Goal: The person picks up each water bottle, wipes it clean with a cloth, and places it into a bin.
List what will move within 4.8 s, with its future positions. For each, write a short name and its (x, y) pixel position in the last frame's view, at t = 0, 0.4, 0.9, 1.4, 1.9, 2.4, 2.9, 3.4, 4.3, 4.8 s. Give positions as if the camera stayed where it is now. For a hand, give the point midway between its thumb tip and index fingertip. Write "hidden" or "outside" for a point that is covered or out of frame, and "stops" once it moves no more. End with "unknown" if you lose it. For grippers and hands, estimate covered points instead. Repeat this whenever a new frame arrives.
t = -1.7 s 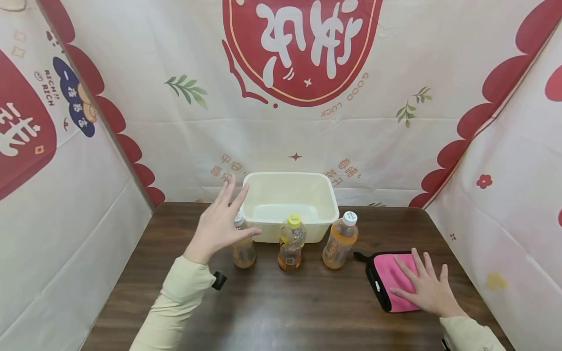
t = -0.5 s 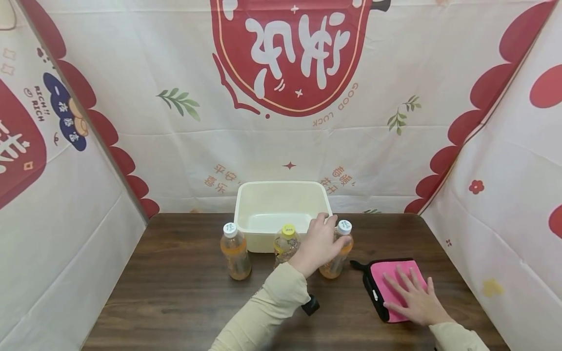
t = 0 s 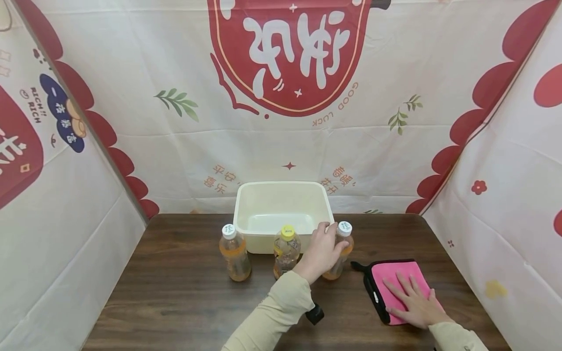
pink cloth with black trim: (396, 290) (396, 290) (397, 291) (399, 290) (401, 289) (402, 286) (396, 274) (377, 250) (356, 249) (356, 257)
right hand: (393, 293) (392, 293) (391, 292) (393, 288) (396, 288) (399, 282) (401, 272) (388, 252) (362, 252) (361, 261)

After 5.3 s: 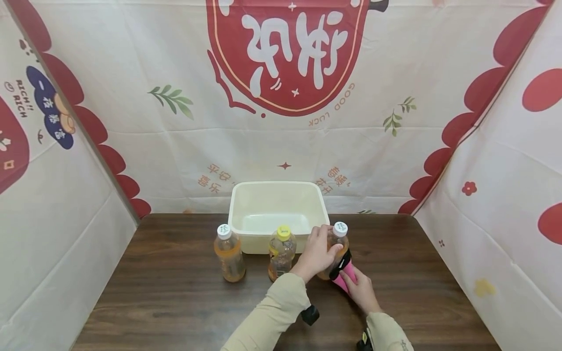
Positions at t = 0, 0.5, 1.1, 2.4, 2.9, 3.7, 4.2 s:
pink cloth with black trim: (344, 271) (353, 247) (353, 252) (352, 253) (344, 272) (352, 251) (344, 272)
right hand: (351, 270) (361, 248) (358, 258) (359, 257) (351, 269) (359, 256) (350, 271)

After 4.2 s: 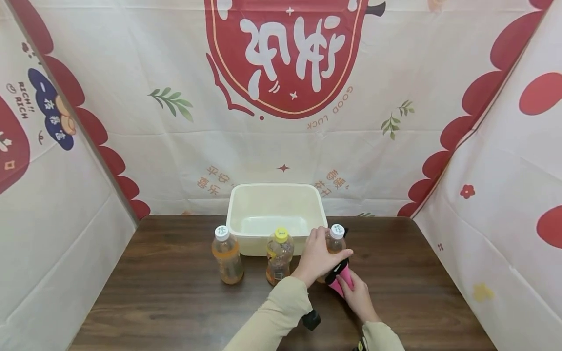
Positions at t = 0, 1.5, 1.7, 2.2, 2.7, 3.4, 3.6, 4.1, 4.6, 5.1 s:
pink cloth with black trim: (342, 274) (350, 264) (344, 276) (351, 258) (351, 256) (346, 272) (352, 256) (351, 257) (342, 278) (350, 250)
right hand: (348, 274) (356, 265) (349, 274) (359, 261) (357, 261) (353, 270) (358, 258) (357, 262) (349, 278) (358, 253)

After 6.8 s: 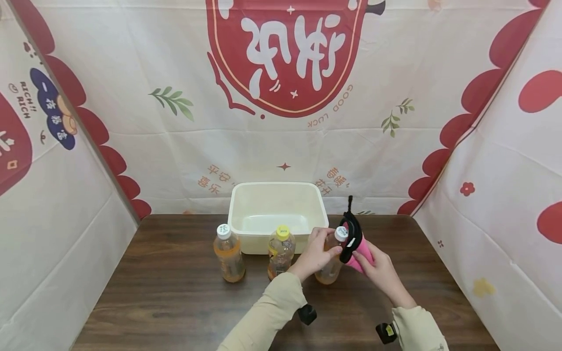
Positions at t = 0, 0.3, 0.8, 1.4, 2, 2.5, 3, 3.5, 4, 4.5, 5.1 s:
pink cloth with black trim: (356, 248) (352, 247) (346, 269) (354, 257) (355, 252) (345, 274) (356, 247) (351, 263) (349, 270) (354, 246) (346, 275)
right hand: (365, 248) (360, 249) (352, 270) (361, 258) (360, 256) (351, 272) (362, 248) (358, 265) (355, 268) (361, 247) (351, 276)

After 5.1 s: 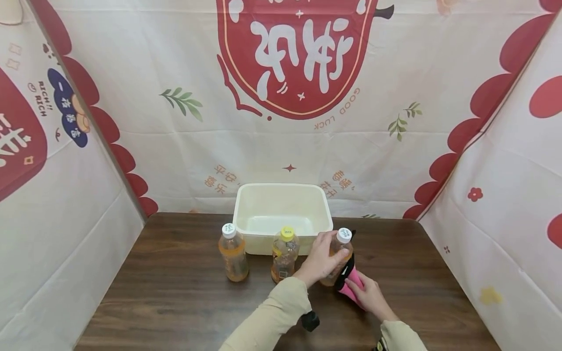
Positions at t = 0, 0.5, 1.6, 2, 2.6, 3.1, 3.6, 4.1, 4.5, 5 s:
pink cloth with black trim: (350, 278) (364, 265) (348, 281) (358, 264) (359, 261) (348, 281) (356, 253) (354, 270) (348, 280) (357, 253)
right hand: (355, 279) (372, 268) (354, 280) (364, 266) (364, 264) (354, 280) (365, 255) (361, 271) (356, 278) (366, 256)

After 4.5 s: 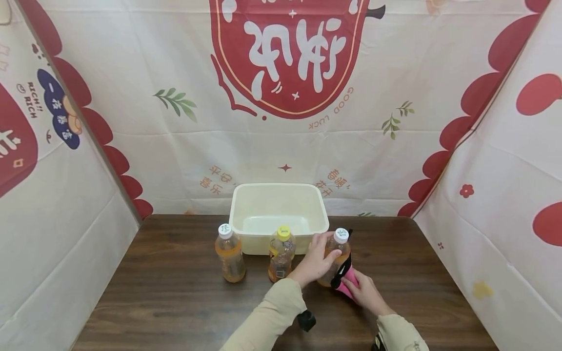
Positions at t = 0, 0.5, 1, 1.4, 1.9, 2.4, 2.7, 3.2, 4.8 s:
white-capped bottle of orange drink: (333, 258) (332, 258) (333, 258) (333, 258) (333, 258) (333, 259) (333, 258) (333, 259) (327, 216)
pink cloth with black trim: (345, 278) (353, 250) (347, 273) (354, 271) (371, 279) stops
left hand: (347, 242) (347, 242) (347, 241) (347, 241) (346, 241) (346, 241) (346, 241) (346, 242) (340, 195)
right hand: (352, 276) (362, 253) (354, 274) (361, 272) (373, 281) (369, 279) (369, 270) (345, 227) (330, 218)

